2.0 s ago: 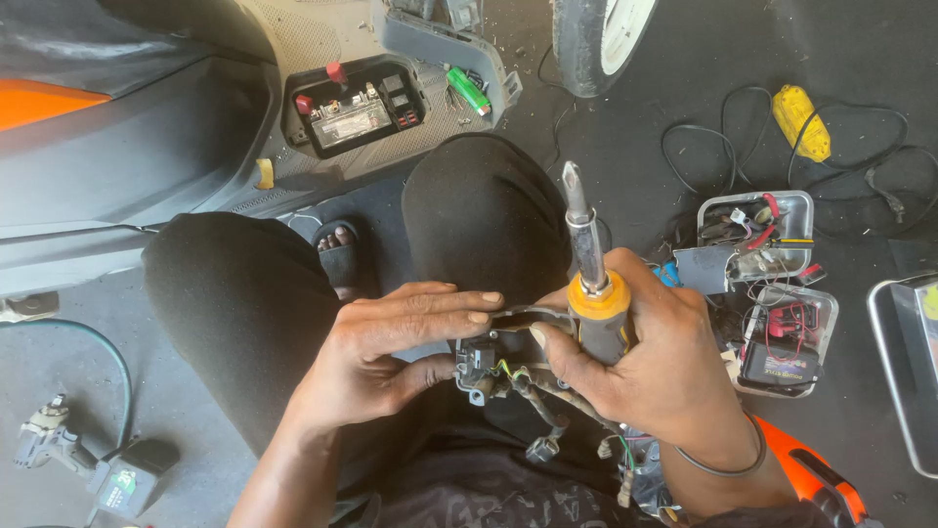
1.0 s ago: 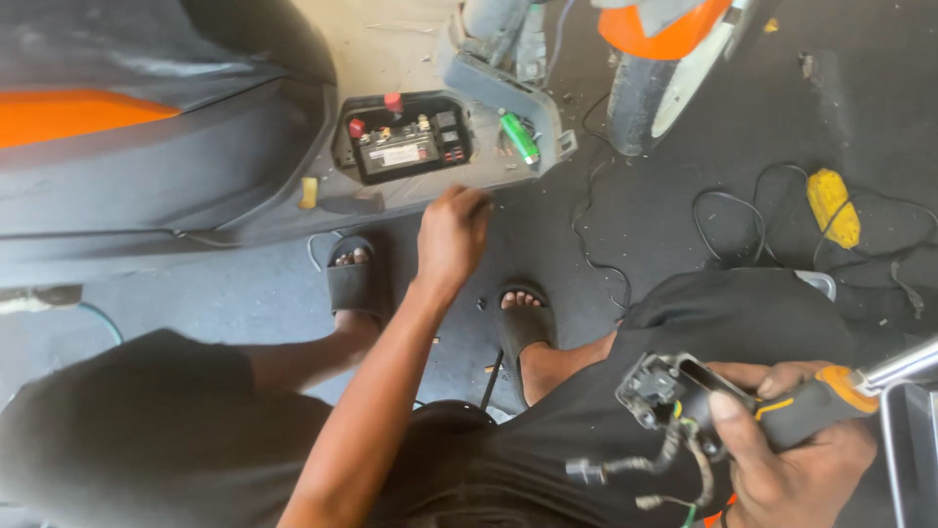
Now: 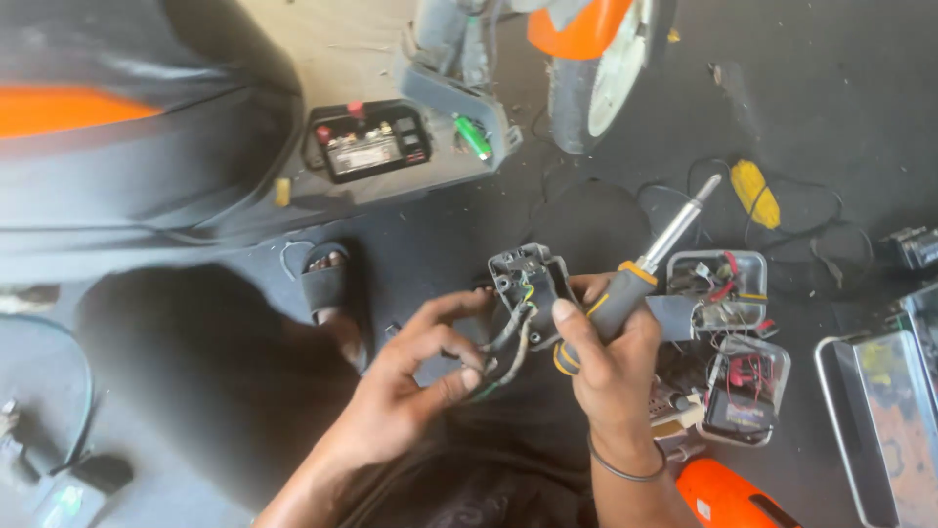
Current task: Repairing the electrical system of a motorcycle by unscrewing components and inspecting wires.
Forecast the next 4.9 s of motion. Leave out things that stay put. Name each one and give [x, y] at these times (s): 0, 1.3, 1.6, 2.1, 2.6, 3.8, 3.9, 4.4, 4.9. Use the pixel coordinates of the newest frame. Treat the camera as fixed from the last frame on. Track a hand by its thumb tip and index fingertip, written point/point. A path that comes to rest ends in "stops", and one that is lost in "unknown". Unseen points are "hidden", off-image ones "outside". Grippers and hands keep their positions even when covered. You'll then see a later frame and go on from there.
yellow and black screwdriver: [638, 274] [450, 307] [467, 307] [471, 300] [474, 297] [474, 296] [472, 295] [471, 276] [459, 271]
black switch housing with wires: [531, 290] [388, 315] [401, 312] [405, 308] [412, 302] [415, 309] [417, 309] [421, 299] [416, 302]
left hand: [475, 374]/[478, 372] [349, 314]/[359, 316] [359, 316]/[367, 311] [371, 302]/[378, 306] [374, 293]/[384, 283] [388, 313]/[383, 290] [390, 311]/[386, 290] [396, 295]/[391, 284] [392, 305]/[381, 298]
right hand: [564, 304]/[580, 303] [405, 352]/[433, 341] [421, 350]/[452, 340] [424, 347]/[455, 331] [426, 343]/[457, 332] [428, 347]/[459, 330] [430, 346]/[463, 328] [432, 335]/[473, 306] [434, 334]/[452, 276]

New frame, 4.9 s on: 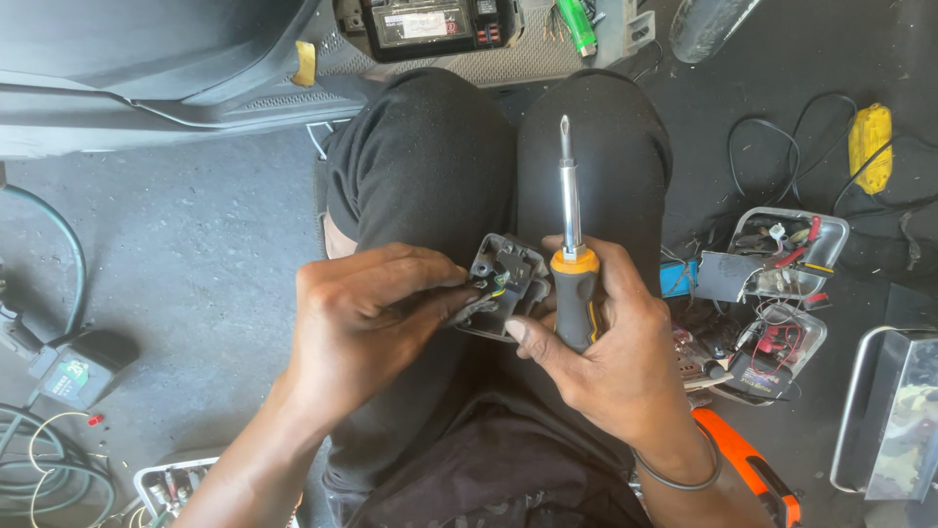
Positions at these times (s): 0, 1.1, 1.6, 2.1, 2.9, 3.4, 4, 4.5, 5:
yellow and black screwdriver: [573, 258] [546, 255] [517, 255] [521, 442] [494, 445] stops
black switch housing with wires: [501, 286] [474, 305] [449, 313] [447, 312] [447, 343] [457, 357] stops
left hand: [473, 292]/[461, 282] [418, 320]/[440, 326] [399, 321]/[409, 331] [396, 314]/[414, 325] [375, 346]/[410, 336] [421, 375]/[403, 383] [438, 387]/[415, 404] [429, 376]/[420, 373] [437, 369]/[418, 387]
right hand: [515, 326]/[551, 251] [503, 329]/[518, 259] [481, 332]/[494, 258] [555, 452]/[525, 431] [459, 356]/[472, 269] [452, 383]/[475, 303] [458, 385]/[466, 311] stops

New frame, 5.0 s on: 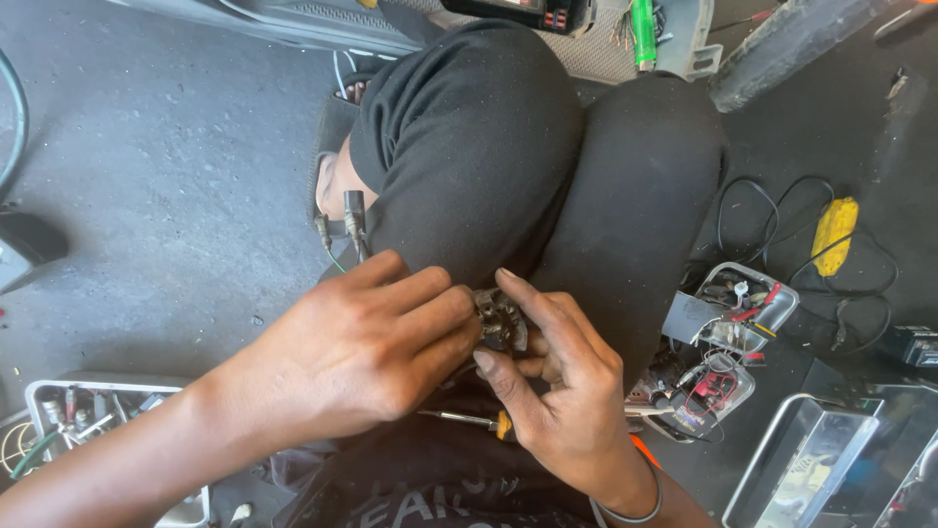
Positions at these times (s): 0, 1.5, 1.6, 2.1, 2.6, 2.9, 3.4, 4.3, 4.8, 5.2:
black switch housing with wires: [497, 324] [496, 316] [495, 316] [492, 314] [499, 305] [493, 313] [488, 314] [493, 312] [479, 313] [461, 327]
left hand: [477, 329]/[446, 345] [464, 301]/[468, 303] [468, 309]/[466, 308] [471, 313]/[462, 314] [477, 313]/[454, 339] [464, 322]/[450, 340] [455, 320]/[444, 331] [475, 320]/[458, 329] [465, 314]/[464, 305] [401, 316]/[441, 291]
right hand: [483, 354]/[502, 280] [487, 332]/[503, 260] [487, 332]/[500, 261] [482, 333]/[499, 263] [493, 323]/[497, 258] [488, 339]/[498, 264] [487, 329]/[495, 269] [519, 352]/[492, 315] [516, 338]/[480, 310] [504, 322]/[477, 302]

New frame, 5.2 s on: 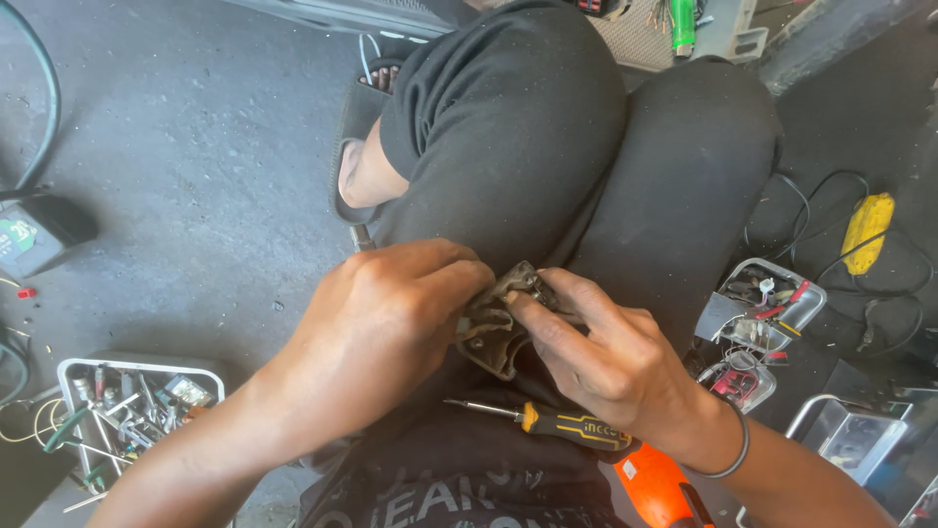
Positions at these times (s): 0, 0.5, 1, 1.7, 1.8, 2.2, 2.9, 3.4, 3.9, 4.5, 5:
black switch housing with wires: [500, 320] [500, 321] [515, 310] [528, 318] [526, 321] [510, 332] [500, 317] [495, 321] [493, 326] [488, 344] [483, 345]
small silver screw: hidden hidden hidden hidden hidden hidden hidden hidden hidden [512, 324] [505, 299]
left hand: [440, 307]/[480, 282] [456, 311]/[445, 323] [489, 318]/[498, 310] [487, 320]/[520, 300] [489, 324]/[521, 302] [452, 333]/[499, 307] [466, 323]/[476, 302] [464, 337]/[478, 310] [441, 309]/[481, 296] [463, 319]/[478, 309] [466, 321]/[487, 311]
right hand: [543, 315]/[516, 294] [539, 315]/[517, 298] [543, 320]/[518, 307] [540, 318]/[555, 312] [540, 324]/[555, 298] outside outside outside unknown

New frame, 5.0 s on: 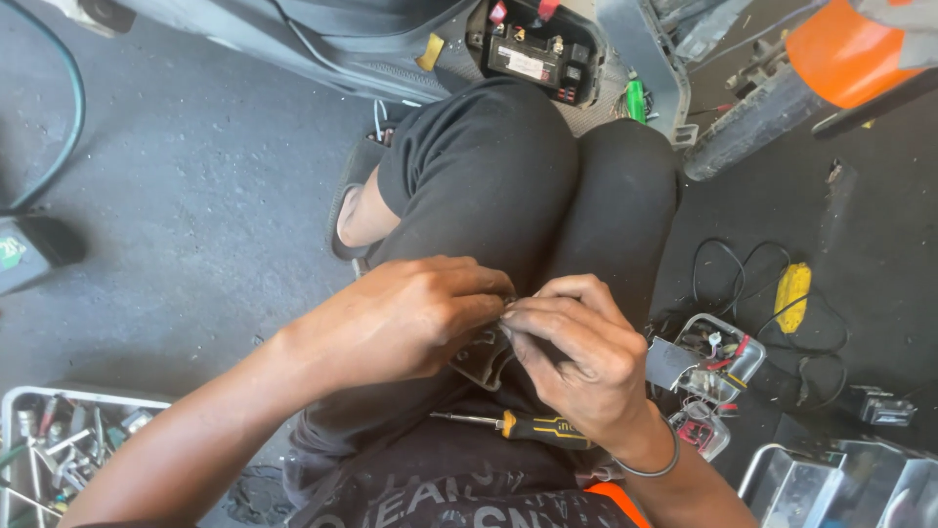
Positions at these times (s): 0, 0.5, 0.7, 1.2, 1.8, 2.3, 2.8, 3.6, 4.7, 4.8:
black switch housing with wires: [488, 346] [482, 345] [479, 345] [484, 343] [498, 341] [499, 346] [499, 347] [485, 311] stops
left hand: [473, 328]/[492, 319] [465, 326]/[491, 312] [462, 322]/[482, 314] [476, 322]/[489, 321] [499, 312]/[507, 316] [503, 316]/[512, 318] [502, 315]/[514, 313] [454, 275]/[499, 274] [484, 285]/[509, 271] [482, 284]/[510, 272]
right hand: [509, 314]/[508, 316] [509, 327]/[510, 317] [504, 325]/[507, 318] [507, 318]/[508, 317] [525, 314]/[522, 311] [522, 319]/[517, 316] [521, 330]/[513, 313] [518, 309]/[507, 286] stops

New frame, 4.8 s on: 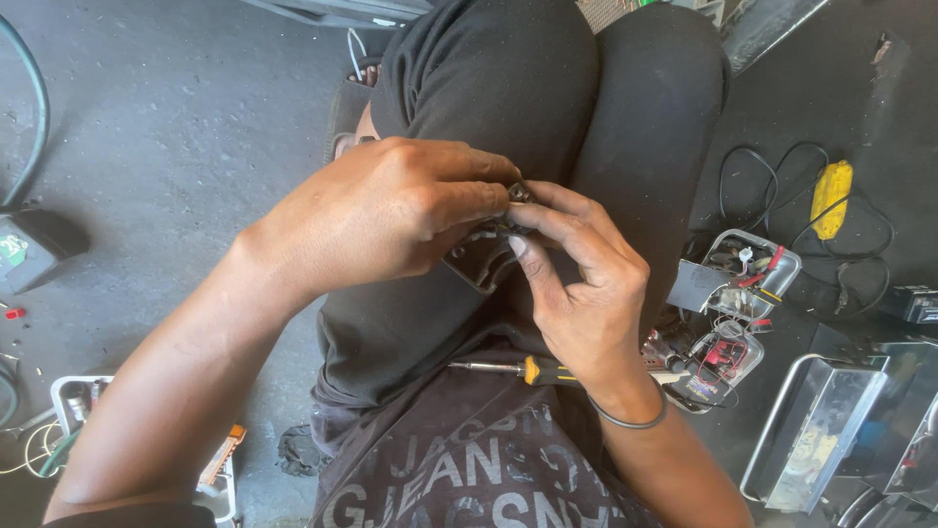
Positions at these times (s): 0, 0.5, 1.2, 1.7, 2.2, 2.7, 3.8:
yellow and black screwdriver: [535, 371] [535, 371] [656, 335] [655, 222] [651, 221] [642, 207] [627, 206]
left hand: [481, 212]/[511, 194] [476, 215]/[510, 200] [465, 208]/[495, 208] [470, 209]/[486, 208] [459, 213]/[484, 209] [444, 216]/[482, 209] [436, 215]/[485, 207]
right hand: [519, 229]/[513, 209] [554, 288]/[592, 234] [688, 372]/[688, 315] [684, 249]/[700, 198] [675, 246]/[694, 193] [690, 234]/[670, 187] [660, 240]/[654, 177]

